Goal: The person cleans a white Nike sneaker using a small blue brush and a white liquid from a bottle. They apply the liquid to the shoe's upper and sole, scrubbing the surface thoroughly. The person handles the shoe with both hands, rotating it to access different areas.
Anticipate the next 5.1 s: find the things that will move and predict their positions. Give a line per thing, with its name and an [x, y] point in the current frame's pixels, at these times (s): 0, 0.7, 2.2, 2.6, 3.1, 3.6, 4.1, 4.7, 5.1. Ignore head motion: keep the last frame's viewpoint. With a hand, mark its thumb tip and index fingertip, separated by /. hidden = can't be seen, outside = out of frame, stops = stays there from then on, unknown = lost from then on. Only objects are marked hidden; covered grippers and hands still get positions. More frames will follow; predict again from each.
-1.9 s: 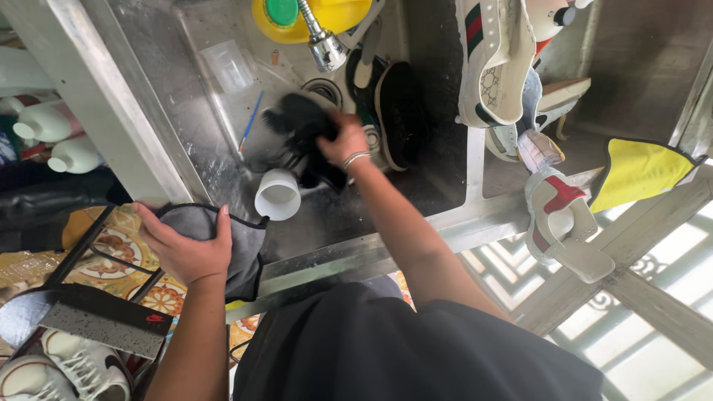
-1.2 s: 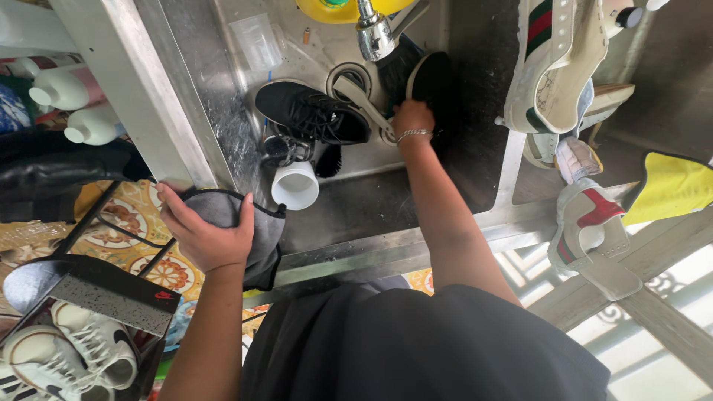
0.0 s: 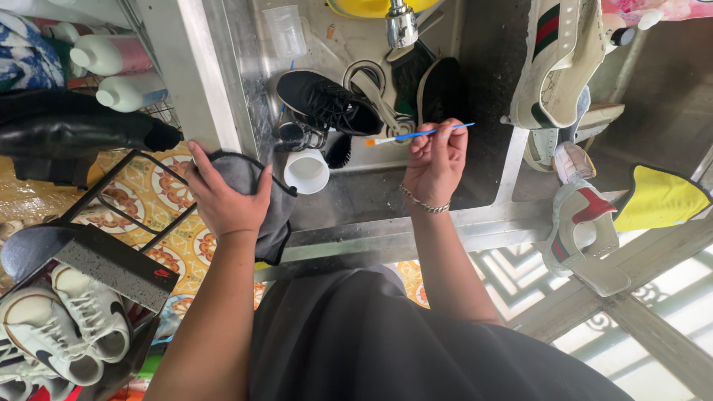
small blue brush: [419, 134] [320, 200] [345, 328] [398, 305] [373, 240] [348, 175] [323, 110] [317, 166] [303, 164]
translucent squeeze bottle: hidden hidden outside outside outside [176, 374] [281, 118] [193, 49] [193, 49]
left hand: [268, 169]/[188, 143] [234, 170]/[188, 145] [169, 283]/[177, 280] outside outside [182, 400]/[154, 330] [57, 165]/[35, 154] [24, 18]/outside [48, 58]/outside
right hand: [447, 127]/[445, 125] [343, 206]/[350, 205] [326, 318]/[321, 305] [371, 296]/[374, 279] [358, 290]/[354, 272] [223, 346]/[238, 298] [291, 142]/[327, 103] [290, 174]/[303, 159] [278, 176]/[288, 160]

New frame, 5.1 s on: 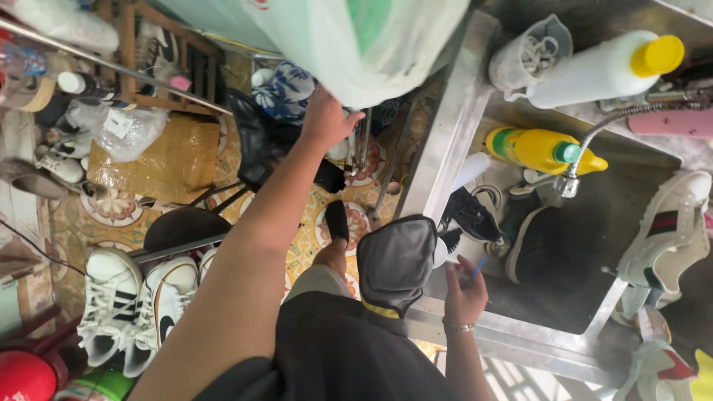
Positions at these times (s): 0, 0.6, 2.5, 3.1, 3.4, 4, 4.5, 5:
small blue brush: [476, 271] [458, 269] hidden hidden hidden outside outside outside
translucent squeeze bottle: hidden hidden hidden outside [95, 189] outside outside outside
left hand: [363, 116]/[350, 80] [222, 122]/[220, 104] outside outside [6, 187]/outside outside outside outside
right hand: [449, 267]/[460, 260] [433, 264]/[442, 256] unknown

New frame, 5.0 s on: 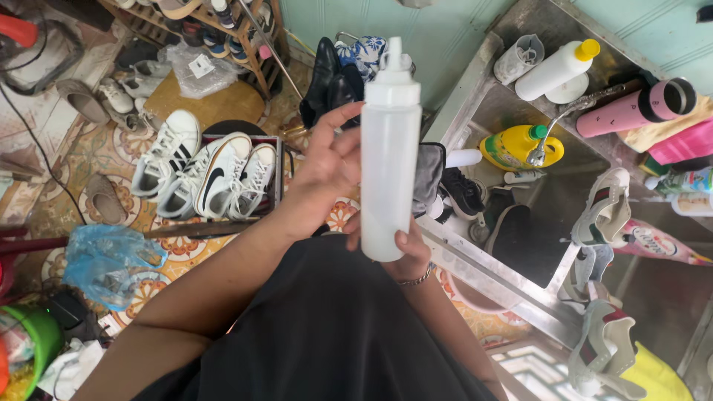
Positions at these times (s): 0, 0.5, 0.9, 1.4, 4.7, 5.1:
small blue brush: [443, 226] [429, 225] [447, 276] hidden hidden hidden
translucent squeeze bottle: [389, 173] [380, 227] [384, 265] [403, 315] outside outside
white nozzle bottle cap: [393, 84] [404, 224] [418, 263] [598, 341] hidden hidden
left hand: [354, 169]/[360, 109] [373, 245]/[388, 194] [396, 282]/[419, 244] [435, 335]/[474, 329] unknown
right hand: [395, 238]/[361, 201] [373, 238]/[416, 201] [415, 254]/[436, 239] [616, 344]/[623, 317] unknown

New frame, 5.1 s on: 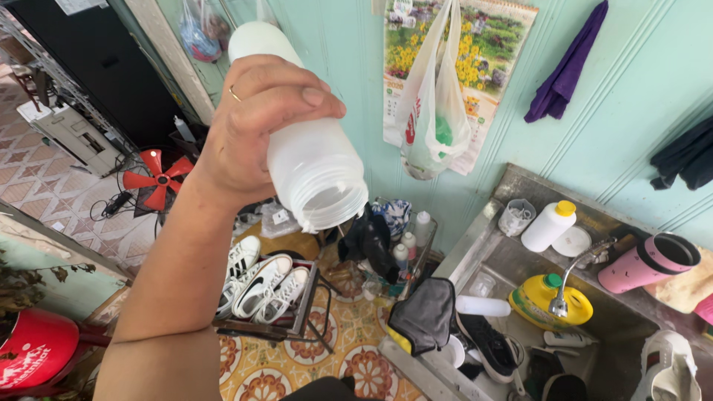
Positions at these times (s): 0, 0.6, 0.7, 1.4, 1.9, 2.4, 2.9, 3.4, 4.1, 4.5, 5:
translucent squeeze bottle: [299, 128] [386, 328] [391, 345] [401, 367] [413, 385] [422, 385] [397, 373] stops
white Nike sneaker with tan trim: [262, 285] [262, 285] [262, 285] [262, 285] [262, 285] [262, 285] [262, 285] [262, 285] [240, 298] [286, 398] outside
left hand: [347, 140]/[309, 106] [395, 342]/[418, 329] [395, 365]/[423, 348] [397, 387]/[431, 370] outside/[448, 393] outside/[451, 376] [321, 369]/[328, 353] [216, 354]/[218, 342] [208, 331]/[214, 304] [240, 361]/[257, 355] outside

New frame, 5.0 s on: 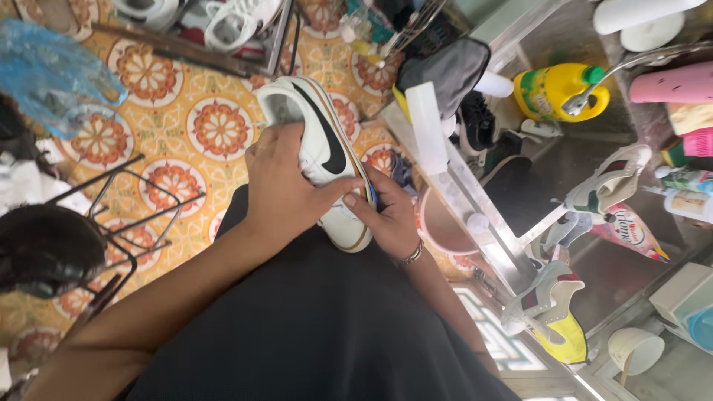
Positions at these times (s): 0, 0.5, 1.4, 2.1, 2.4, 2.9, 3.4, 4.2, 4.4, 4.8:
small blue brush: [371, 194] [364, 197] [286, 165] [243, 171] [260, 159] [320, 151] [357, 161] [335, 130] [335, 126] [370, 131]
white Nike sneaker with tan trim: [319, 158] [313, 176] [246, 154] [210, 125] [218, 125] [274, 125] [299, 142] [305, 157] [305, 157] [287, 153]
left hand: [352, 182]/[310, 135] [327, 195]/[317, 163] [233, 178]/[227, 150] [188, 147]/[185, 108] [197, 133]/[182, 87] [272, 120]/[228, 63] [308, 118]/[286, 45] [303, 118]/[302, 66] [302, 123]/[301, 69] [302, 121]/[295, 71]
right hand: [350, 199]/[357, 166] [353, 203]/[352, 169] [266, 175]/[263, 143] [232, 176]/[238, 125] [242, 160]/[249, 123] [296, 142]/[301, 116] [326, 156]/[331, 128] [318, 121]/[324, 103] [320, 113]/[321, 107] [365, 131]/[359, 127]

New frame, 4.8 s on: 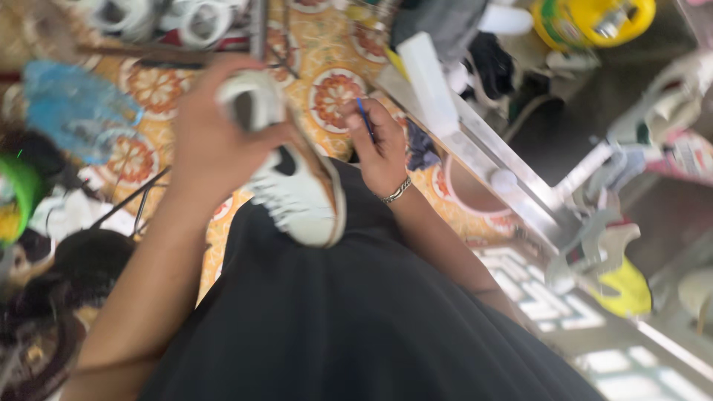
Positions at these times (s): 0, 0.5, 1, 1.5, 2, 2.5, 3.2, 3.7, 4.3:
small blue brush: [365, 118] [504, 178] [478, 165] [474, 163] [477, 169] [481, 181] [544, 209] [399, 180] [345, 146]
white Nike sneaker with tan trim: [285, 162] [302, 158] [329, 157] [331, 160] [334, 160] [347, 167] [331, 169] [312, 181] [307, 174]
left hand: [287, 128]/[264, 76] [312, 133]/[288, 77] [340, 133]/[325, 80] [340, 137]/[327, 83] [348, 138]/[335, 77] [361, 151]/[354, 84] [337, 132]/[329, 69] [314, 130]/[309, 71] [298, 122]/[297, 64]
right hand: [360, 119]/[353, 116] [523, 191]/[526, 185] [484, 167]/[486, 162] [475, 156]/[476, 152] [493, 179]/[488, 177] [497, 191]/[489, 190] [560, 244]/[554, 237] [422, 192]/[440, 197] [369, 172]/[385, 180]

